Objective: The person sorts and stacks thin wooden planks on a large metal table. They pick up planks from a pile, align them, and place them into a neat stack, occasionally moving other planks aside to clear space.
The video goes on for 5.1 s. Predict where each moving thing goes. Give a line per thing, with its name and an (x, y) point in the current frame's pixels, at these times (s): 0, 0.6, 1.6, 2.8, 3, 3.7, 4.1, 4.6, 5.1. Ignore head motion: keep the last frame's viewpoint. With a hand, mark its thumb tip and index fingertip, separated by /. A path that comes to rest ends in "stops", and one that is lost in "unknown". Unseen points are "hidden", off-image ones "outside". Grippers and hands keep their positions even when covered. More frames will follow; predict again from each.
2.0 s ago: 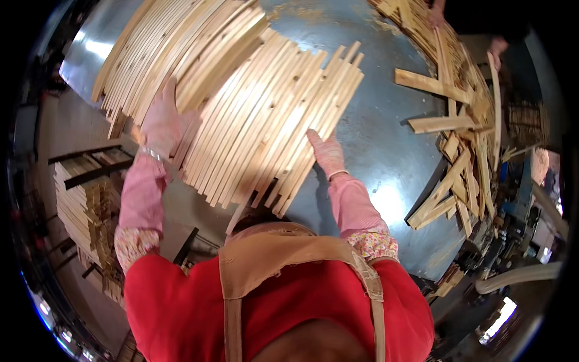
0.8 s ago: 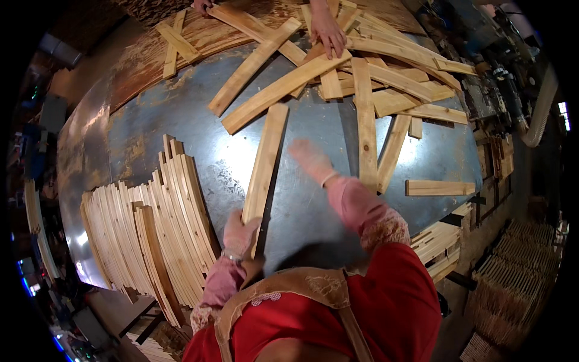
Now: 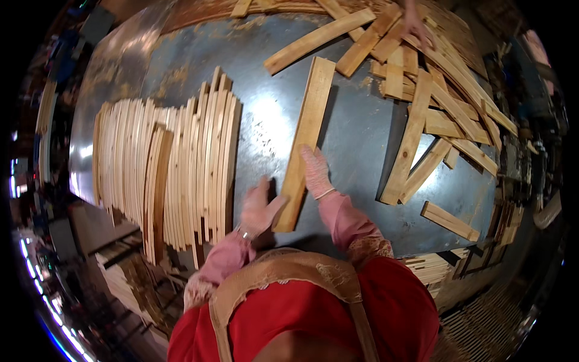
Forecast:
wide tan wooden plank: (305, 142) (165, 166) (163, 187) stops
tan wooden plank: (409, 136) (409, 136) (405, 122) (274, 180) (262, 174) (280, 138) (284, 168) (271, 173) (239, 173)
light pine plank: hidden hidden hidden (297, 119) (263, 123) (278, 105) (276, 141) (263, 160) (230, 165)
orange-brown knotted plank: hidden hidden hidden (332, 162) (332, 162) (344, 171) (325, 173) (301, 161) (262, 173)
left hand: (283, 198)/(268, 181) (163, 222)/(143, 211) (290, 217)/(288, 198) (264, 200)/(259, 197) (249, 210)/(242, 207) (273, 161)/(257, 144) (276, 190)/(260, 181) (256, 220)/(238, 200) (248, 227)/(230, 208)
right hand: (304, 146)/(298, 145) (298, 134)/(297, 136) (381, 165)/(400, 153) (429, 207)/(442, 207) (399, 185)/(415, 179) (358, 177)/(347, 171) (330, 186)/(326, 169) (298, 189)/(296, 168) (258, 185)/(258, 176)

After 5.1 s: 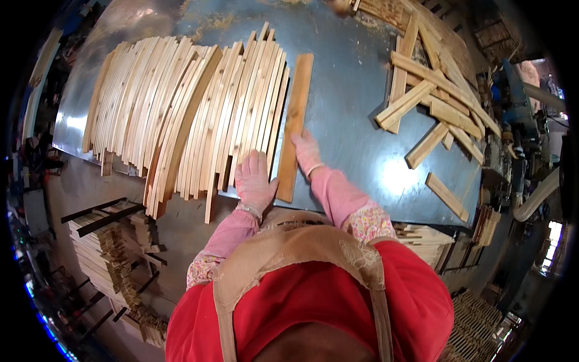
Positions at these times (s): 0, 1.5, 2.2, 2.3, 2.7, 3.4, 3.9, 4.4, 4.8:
orange-brown knotted plank: (295, 125) (284, 117) (284, 117) (284, 117) hidden hidden hidden hidden hidden
yellowish wooden plank: hidden (375, 135) (344, 153) (337, 145) (305, 95) (314, 112) stops
golden wooden plank: hidden (339, 71) (369, 72) (375, 78) (342, 121) (317, 115) stops
pale wooden plank: hidden (421, 79) (421, 79) (421, 79) (421, 79) (419, 89) (370, 106) (400, 111) (401, 124)
light pine plank: hidden hidden (425, 94) (425, 94) (425, 94) (425, 94) (425, 93) (394, 126) (391, 126)
pinkish wooden plank: hidden hidden hidden hidden hidden (439, 96) (439, 96) (406, 125) (406, 121)
left hand: (275, 177)/(261, 153) (354, 141)/(348, 151) (306, 193)/(290, 189) (303, 187)/(288, 184) (284, 135)/(270, 116) (352, 132)/(338, 122) (312, 159)/(304, 149) (340, 163)/(331, 152) (361, 162)/(352, 155)
right hand: (293, 132)/(289, 128) (356, 174)/(351, 163) (380, 109)/(387, 103) (384, 113)/(391, 104) (313, 152)/(315, 146) (382, 135)/(386, 129) (404, 120)/(419, 114) (380, 162)/(370, 157) (387, 144)/(384, 140)

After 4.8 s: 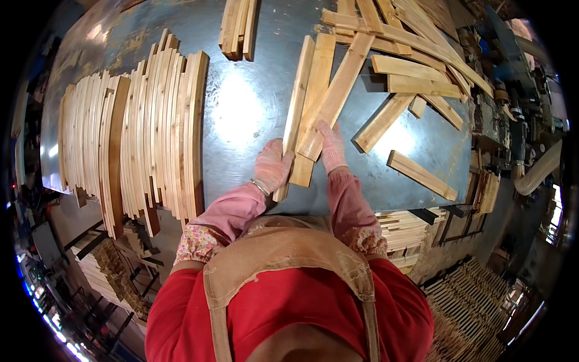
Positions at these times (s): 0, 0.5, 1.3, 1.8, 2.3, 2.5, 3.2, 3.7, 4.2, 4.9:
pale wooden plank: (295, 109) (299, 103) (192, 139) (182, 135) (182, 132) hidden hidden hidden hidden hidden
light pine plank: (314, 104) (311, 107) (224, 130) (218, 128) (221, 126) hidden hidden hidden hidden hidden
pinkish wooden plank: (337, 92) (320, 101) (239, 128) (238, 127) (238, 126) (240, 117) (245, 107) (239, 102) hidden hidden
short reddish wooden plank: hidden hidden hidden hidden hidden hidden (221, 95) (221, 95) (225, 88) (286, 110)
left hand: (290, 152)/(281, 145) (299, 148)/(296, 141) (226, 200)/(221, 187) (226, 193)/(218, 174) (226, 188)/(218, 168) (242, 178)/(224, 154) (241, 176)/(225, 154) (253, 177)/(226, 152) (233, 163)/(217, 147) (241, 142)/(235, 118)
right hand: (323, 124)/(324, 119) (308, 155)/(321, 136) (239, 145)/(266, 114) (244, 103)/(252, 102) (234, 103)/(247, 98) (243, 96)/(258, 86) (249, 97)/(257, 95) (241, 66)/(251, 53) (222, 9)/(230, 9) (312, 160)/(321, 141)

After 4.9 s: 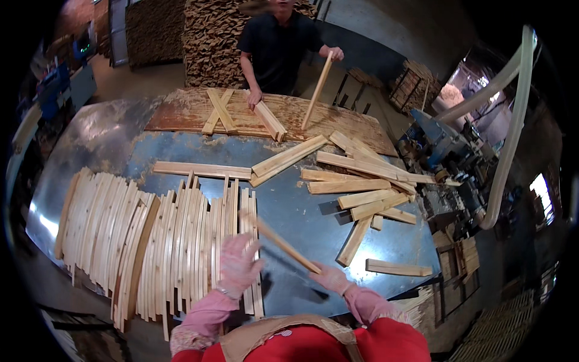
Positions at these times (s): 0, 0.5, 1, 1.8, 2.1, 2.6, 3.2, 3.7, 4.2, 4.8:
short reddish wooden plank: (285, 244) (322, 258) (320, 260) (415, 284) (393, 324) (399, 313) hidden hidden hidden hidden
short wooden plank: (399, 268) (399, 268) (399, 268) (399, 268) (403, 267) (409, 255) (408, 320) hidden hidden hidden
long knotted wooden plank: hidden (370, 220) (370, 220) (370, 220) (370, 220) (370, 220) (370, 220) (370, 220) (370, 220) (282, 246)
left hand: (264, 263)/(262, 246) (265, 271)/(255, 266) (266, 272)/(252, 264) (330, 278)/(332, 271) (386, 279)/(396, 266) (393, 267)/(395, 254) (405, 302)/(393, 302) (375, 309)/(366, 305) (344, 309)/(333, 305) (290, 278)/(275, 274)
right hand: (309, 276)/(312, 264) (324, 293)/(331, 287) (322, 294)/(329, 288) (394, 309)/(400, 304) (384, 326)/(383, 328) (395, 313)/(395, 317) (396, 321)/(398, 326) (387, 316)/(387, 320) (390, 265)/(402, 254) (294, 285)/(292, 286)

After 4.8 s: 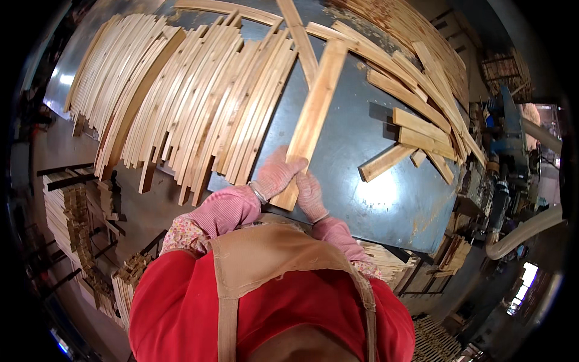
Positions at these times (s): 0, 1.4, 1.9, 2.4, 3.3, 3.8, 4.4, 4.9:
long knotted wooden plank: (312, 122) (293, 120) hidden hidden hidden hidden hidden hidden
bundle of aligned wooden planks: (222, 104) (222, 117) (261, 105) (261, 100) (254, 42) (231, 137) (231, 119) (194, 85)
left hand: (302, 162)/(288, 150) (157, 173)/(147, 174) (208, 112)/(193, 107) (218, 79)/(213, 74) (163, 74)/(162, 32) (169, 165)/(170, 147) (181, 120)/(175, 107) (147, 83)/(144, 82)
right hand: (302, 173)/(299, 173) (258, 169)/(275, 151) (312, 122)/(325, 124) (314, 94)/(321, 92) (323, 97)/(336, 79) (277, 184)/(289, 169) (273, 147)/(292, 140) (229, 107)/(252, 98)

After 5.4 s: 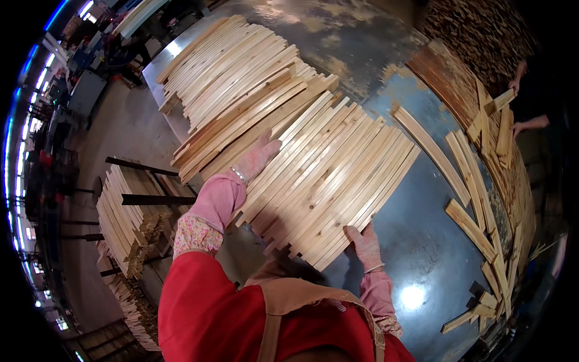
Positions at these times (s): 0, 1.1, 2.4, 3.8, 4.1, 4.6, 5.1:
wide tan wooden plank: (253, 122) (247, 112) (226, 102) (232, 93) stops
bundle of aligned wooden planks: (326, 179) (304, 160) (311, 168) (308, 160) stops
wide yellow wooden plank: (470, 228) (470, 228) (470, 228) (438, 196) (433, 224) (397, 229) (399, 230)
pinkish wooden plank: hidden hidden (463, 219) (417, 180) (398, 222) (349, 190) (342, 178)
left hand: (280, 140)/(269, 130) (230, 125)/(231, 105) (258, 123)/(250, 94) (414, 219)/(405, 186) (373, 197)/(388, 202) (346, 212)/(357, 211) (324, 224)/(338, 202)
right hand: (348, 227)/(359, 214) (363, 142)/(374, 125) (314, 215)/(331, 215) (399, 223)/(411, 219) (384, 240)/(373, 231) (300, 242)/(302, 226) (424, 261)/(439, 273)

